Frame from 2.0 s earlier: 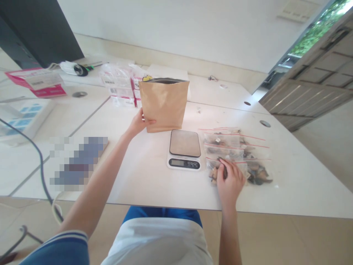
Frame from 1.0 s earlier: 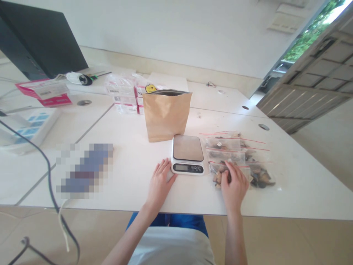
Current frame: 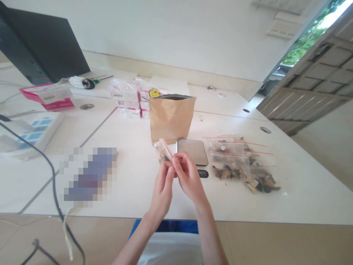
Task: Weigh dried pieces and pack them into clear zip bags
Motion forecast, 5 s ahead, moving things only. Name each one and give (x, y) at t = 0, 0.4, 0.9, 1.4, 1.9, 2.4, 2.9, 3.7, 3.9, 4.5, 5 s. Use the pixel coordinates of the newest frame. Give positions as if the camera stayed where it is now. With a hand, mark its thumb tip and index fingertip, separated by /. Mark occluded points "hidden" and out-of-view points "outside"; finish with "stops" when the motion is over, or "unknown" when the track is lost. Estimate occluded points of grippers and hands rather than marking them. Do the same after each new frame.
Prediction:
clear zip bag with red seal: (165, 152) (162, 165) (167, 173) (168, 165) (171, 145) (163, 160) (163, 160) (168, 152) (167, 150) (166, 143) (164, 144)
handful of brown dried pieces: hidden hidden hidden hidden (172, 150) hidden hidden (169, 152) (167, 150) (164, 144) (163, 146)
left hand: (171, 167)/(176, 174) (161, 160)/(163, 169) (166, 158)/(162, 171) (162, 155)/(160, 168) (155, 152)/(152, 170) (157, 153)/(164, 166) (166, 158)/(166, 174) (138, 165)/(146, 185) (144, 154)/(149, 153) (155, 138)/(166, 136) (156, 140)/(162, 135)
right hand: (174, 159)/(172, 162) (163, 164)/(164, 169) (164, 166)/(167, 173) (164, 162)/(170, 165) (175, 143)/(182, 146) (160, 158)/(170, 159) (170, 162)/(178, 165) (185, 132)/(193, 138) (181, 126)/(186, 136) (175, 132)/(179, 136) (162, 151)/(156, 139)

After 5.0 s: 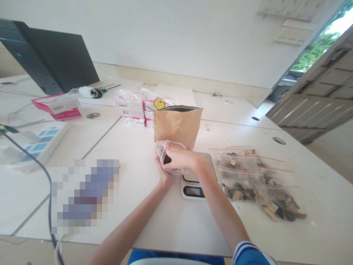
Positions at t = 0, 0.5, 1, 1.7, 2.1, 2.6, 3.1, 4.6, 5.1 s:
brown kraft paper pouch: (178, 127) (178, 127) (178, 127) (178, 127) (178, 127) (178, 127) (178, 127) (178, 127) (172, 134)
handful of brown dried pieces: (167, 159) (171, 160) (168, 162) (167, 162) (167, 161) (167, 157) (177, 133) (174, 108) (174, 116)
left hand: (160, 153)/(166, 147) (161, 153)/(171, 149) (161, 155)/(166, 153) (162, 155)/(166, 154) (161, 155)/(166, 157) (162, 152)/(166, 149) unknown
right hand: (166, 166)/(160, 152) (170, 167)/(166, 162) (167, 169)/(165, 166) (167, 164)/(164, 165) (170, 163)/(166, 166) (169, 153)/(161, 156) (179, 132)/(173, 130) (180, 106)/(171, 101) (178, 112)/(169, 111)

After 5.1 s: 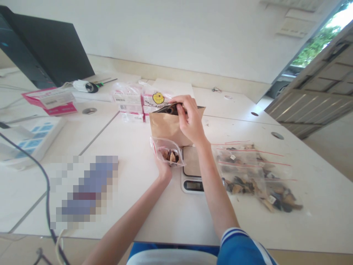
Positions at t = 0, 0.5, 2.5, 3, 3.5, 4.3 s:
brown kraft paper pouch: (172, 128) (172, 128) (177, 122) stops
handful of dark dried pieces: (172, 156) (172, 156) (170, 158) (167, 158) (169, 153) (178, 94)
right hand: (179, 105)/(169, 105) (177, 106)/(169, 102) (171, 164)/(172, 164) (172, 164)/(169, 165) (169, 154)/(169, 159) (180, 98)/(175, 92)

